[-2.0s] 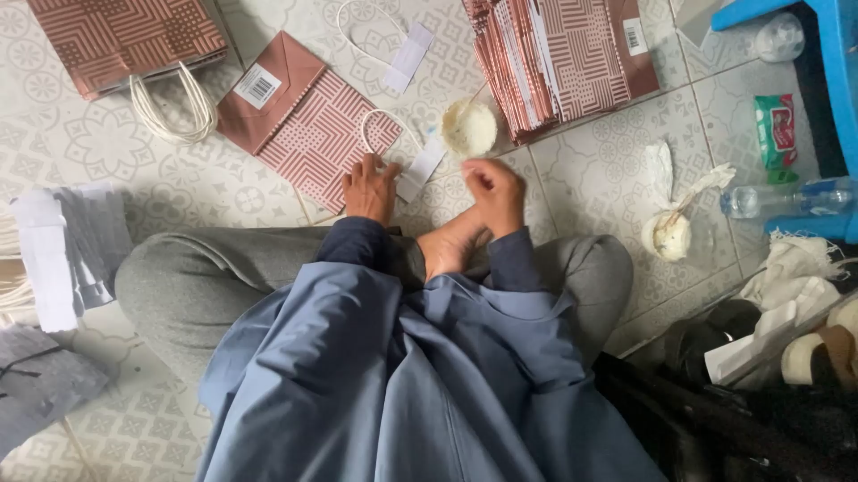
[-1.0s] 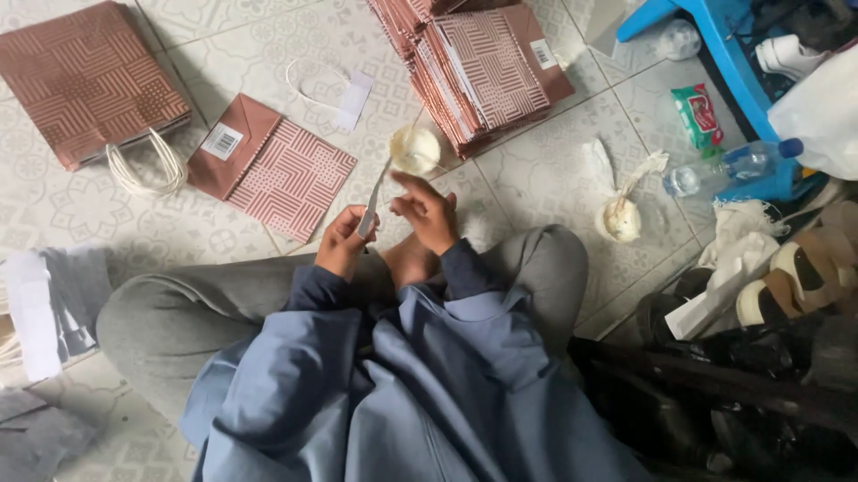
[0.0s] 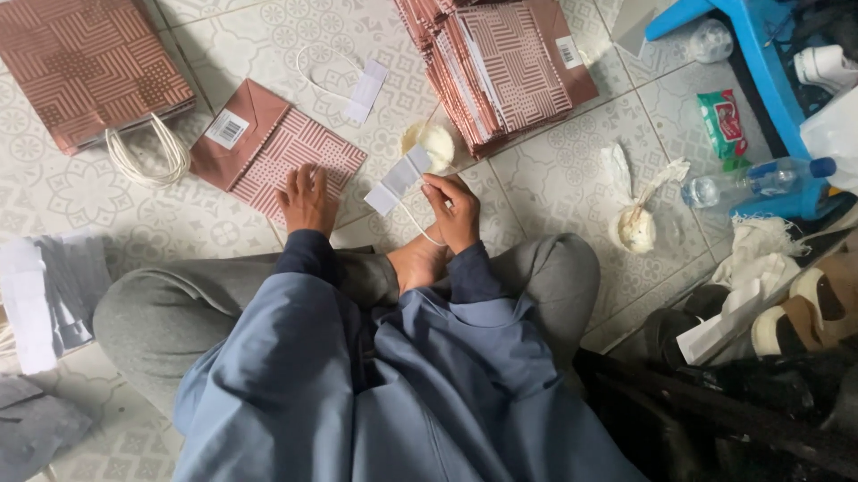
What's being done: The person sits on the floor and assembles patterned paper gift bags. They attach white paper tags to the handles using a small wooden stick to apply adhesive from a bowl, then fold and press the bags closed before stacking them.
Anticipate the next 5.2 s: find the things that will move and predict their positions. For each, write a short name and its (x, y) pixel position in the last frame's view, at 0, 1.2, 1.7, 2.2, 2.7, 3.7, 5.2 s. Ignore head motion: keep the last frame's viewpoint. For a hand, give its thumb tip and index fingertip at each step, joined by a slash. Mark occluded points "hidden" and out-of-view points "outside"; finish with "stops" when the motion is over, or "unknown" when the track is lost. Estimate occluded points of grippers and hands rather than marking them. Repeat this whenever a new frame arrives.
white cord handle with paper tab: (413, 198) (374, 216) (359, 197) (352, 202) (352, 203) stops
left hand: (327, 199)/(322, 170) (307, 194)/(307, 187) (312, 196)/(310, 189) (317, 197)/(317, 194) (318, 197)/(318, 194) (321, 200)/(319, 198) (323, 204)/(329, 194)
right hand: (425, 185)/(423, 174) (380, 203)/(372, 192) (369, 181)/(356, 171) (356, 183)/(349, 181) stops

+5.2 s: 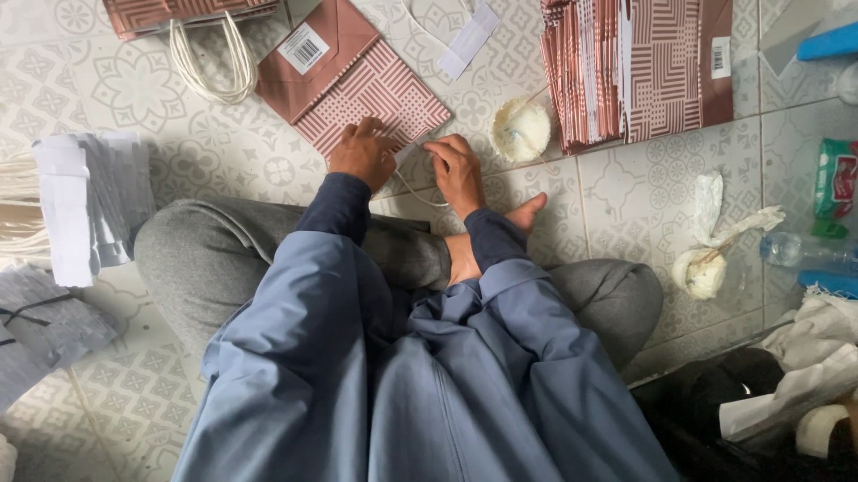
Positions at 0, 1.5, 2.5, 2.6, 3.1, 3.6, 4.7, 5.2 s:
copper patterned paper gift bag: (353, 88) (357, 90) (352, 80) (353, 81) (351, 99) (351, 98) (367, 87) (377, 83)
white cord handle with paper tab: (421, 174) (425, 180) (435, 191) stops
white cord handle with paper tab: (448, 25) (448, 25) (448, 25) (448, 25) (448, 25) (448, 25) (438, 24) outside
left hand: (387, 160)/(394, 149) (423, 147)/(432, 131) (433, 154)/(442, 118) (432, 152)/(441, 118) (440, 187)/(445, 137) (427, 196)/(421, 157) (386, 153)/(333, 101) (428, 171)/(430, 143)
right hand: (434, 154)/(423, 148) (436, 154)/(426, 150) (449, 118)/(444, 84) (447, 120)/(444, 85) (444, 124)/(442, 94) (431, 122)/(445, 94) (447, 0)/outside outside

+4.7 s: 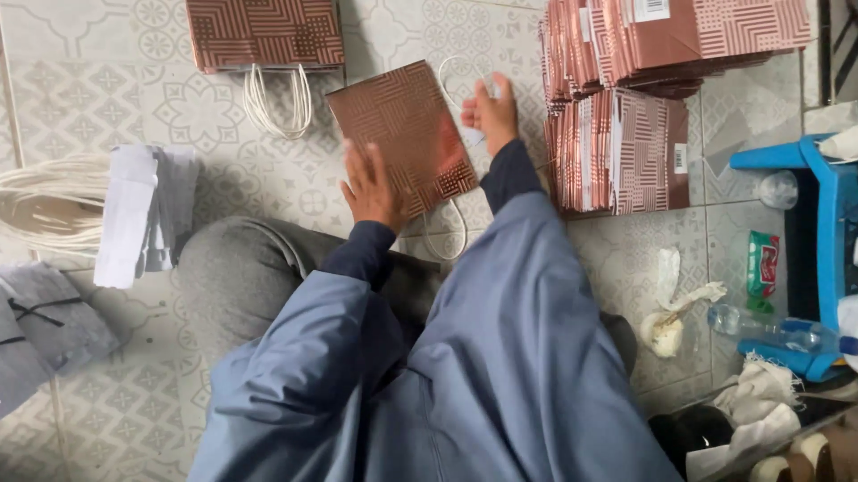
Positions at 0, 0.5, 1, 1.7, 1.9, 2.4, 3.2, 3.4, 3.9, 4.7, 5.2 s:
white cord handle with paper tab: (445, 230) (445, 230) (445, 230) (448, 185) (447, 184) (450, 187) (451, 194) (452, 195) (452, 206) (458, 218) (458, 218)
white cord handle with paper tab: (466, 98) (516, 75) (562, 221) (450, 223) (455, 212) (443, 216) (444, 222) (444, 223) (445, 228) (449, 229) (454, 224)
left hand: (408, 195)/(372, 146) (439, 216)/(443, 192) (434, 201)/(436, 196) (412, 184)/(428, 166) (412, 184)/(428, 165) (416, 185)/(431, 164) (417, 190)/(429, 163) (416, 190)/(429, 164) (416, 200)/(426, 167) (413, 204)/(423, 168) (467, 163)/(467, 137)
right hand: (479, 81)/(492, 72) (541, 65)/(521, 72) (561, 235)/(563, 230) (470, 227)/(468, 220) (475, 214)/(474, 208) (464, 209)/(462, 203) (465, 211)/(461, 208) (465, 211)/(459, 207) (465, 211)/(460, 205) (466, 208)/(461, 207) (474, 208)/(474, 218)

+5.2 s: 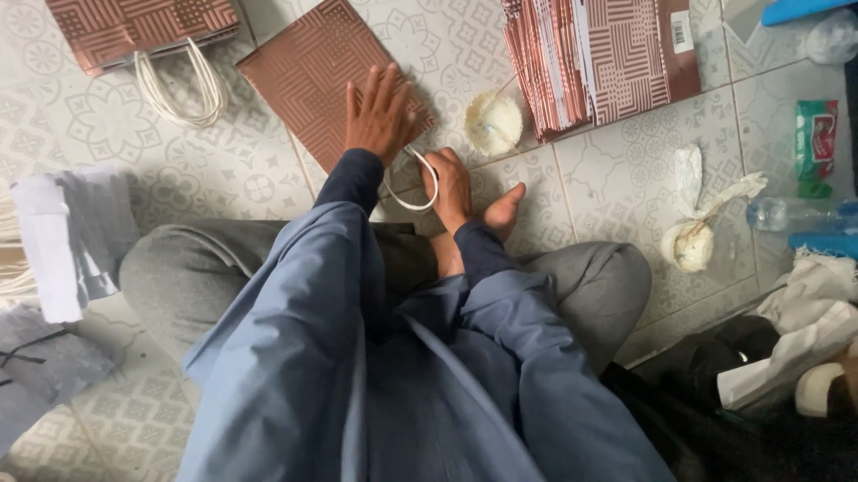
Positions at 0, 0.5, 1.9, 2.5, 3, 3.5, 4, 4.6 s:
copper patterned paper gift bag: (335, 87) (334, 82) (336, 100) (335, 93) (329, 92) (331, 89) (337, 89) (349, 100)
left hand: (416, 113)/(408, 83) (415, 117)/(418, 78) (392, 98)/(398, 65) (399, 55)/(390, 32) (421, 87)/(404, 65) (425, 93)/(409, 55) (403, 140)/(402, 103) (354, 157)/(310, 143)
right hand: (428, 164)/(431, 176) (428, 165)/(425, 153) (418, 167)/(411, 144) (409, 161)/(408, 141) (414, 166)/(409, 148) (411, 166)/(410, 147) (408, 158)/(409, 139) (404, 141)/(429, 109)

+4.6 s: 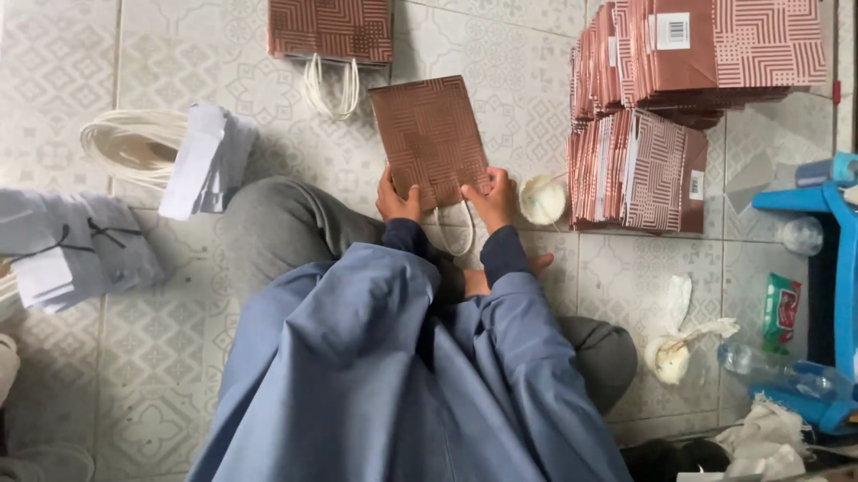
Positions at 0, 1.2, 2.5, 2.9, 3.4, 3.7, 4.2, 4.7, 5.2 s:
copper patterned paper gift bag: (429, 142) (327, 5) stops
white cord handle with paper tab: (454, 229) (332, 87) hidden hidden hidden hidden hidden hidden hidden
white cord handle with paper tab: (454, 232) (333, 89) hidden hidden hidden hidden hidden hidden hidden
copper patterned paper gift bag: (666, 173) (666, 173) (666, 173) (674, 170) (670, 169) (667, 166) (705, 184) (456, 171) (427, 158)
left hand: (414, 186)/(385, 163) (299, 53)/(266, 8) (622, 216)/(645, 182) (610, 211)/(632, 183) (607, 213)/(633, 185) (613, 211)/(631, 187) (624, 147)/(635, 115) (401, 164)/(406, 146) (402, 172)/(381, 155)
right hand: (459, 188)/(486, 171) (363, 42)/(379, 32) (710, 229)/(729, 226) (692, 215)/(727, 218) (671, 203)/(677, 203) (654, 203)/(669, 204) (710, 230)/(734, 221) (506, 182)/(524, 159) (440, 194)/(452, 150)

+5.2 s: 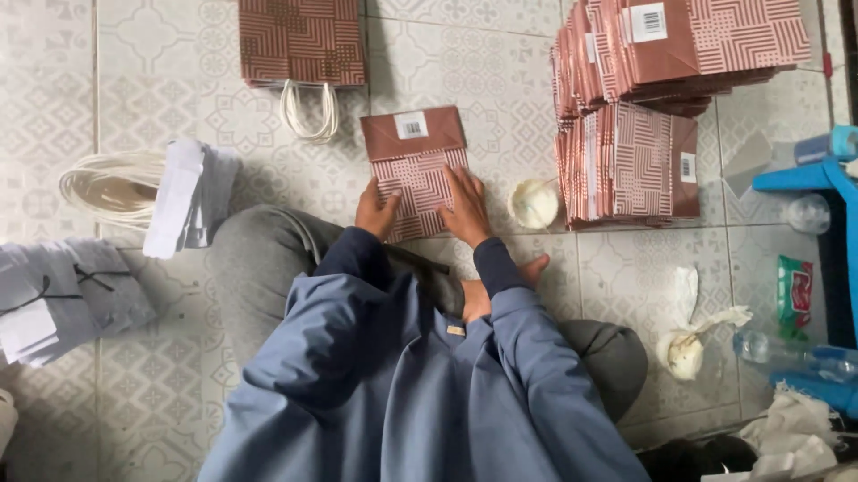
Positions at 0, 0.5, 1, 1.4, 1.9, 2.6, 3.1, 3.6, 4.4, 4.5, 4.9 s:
white cord handle with paper tab: hidden hidden hidden (167, 195) (164, 197) (409, 170) (457, 210) (449, 203) (475, 204) stops
white cord handle with paper tab: hidden hidden hidden hidden hidden (403, 169) (450, 191) (444, 187) (453, 185) stops
small wooden glue stick: (540, 189) (540, 189) (540, 189) (540, 189) (540, 189) (540, 189) (540, 189) (540, 189) (543, 206) stops
left hand: (396, 190)/(374, 175) (404, 200)/(381, 183) (257, 175)/(228, 152) (211, 237)/(149, 233) (199, 233)/(153, 231) (419, 224)/(394, 201) (451, 230)/(441, 231) (459, 217)/(457, 221) (509, 240)/(515, 187) (526, 238)/(529, 176) (543, 230)/(530, 169)
right hand: (436, 209)/(444, 164) (418, 224)/(423, 174) (357, 193)/(362, 185) (211, 186)/(209, 155) (187, 188)/(193, 161) (437, 184)/(456, 153) (476, 229)/(478, 224) (550, 239)/(558, 223) (558, 209)/(560, 197) stops

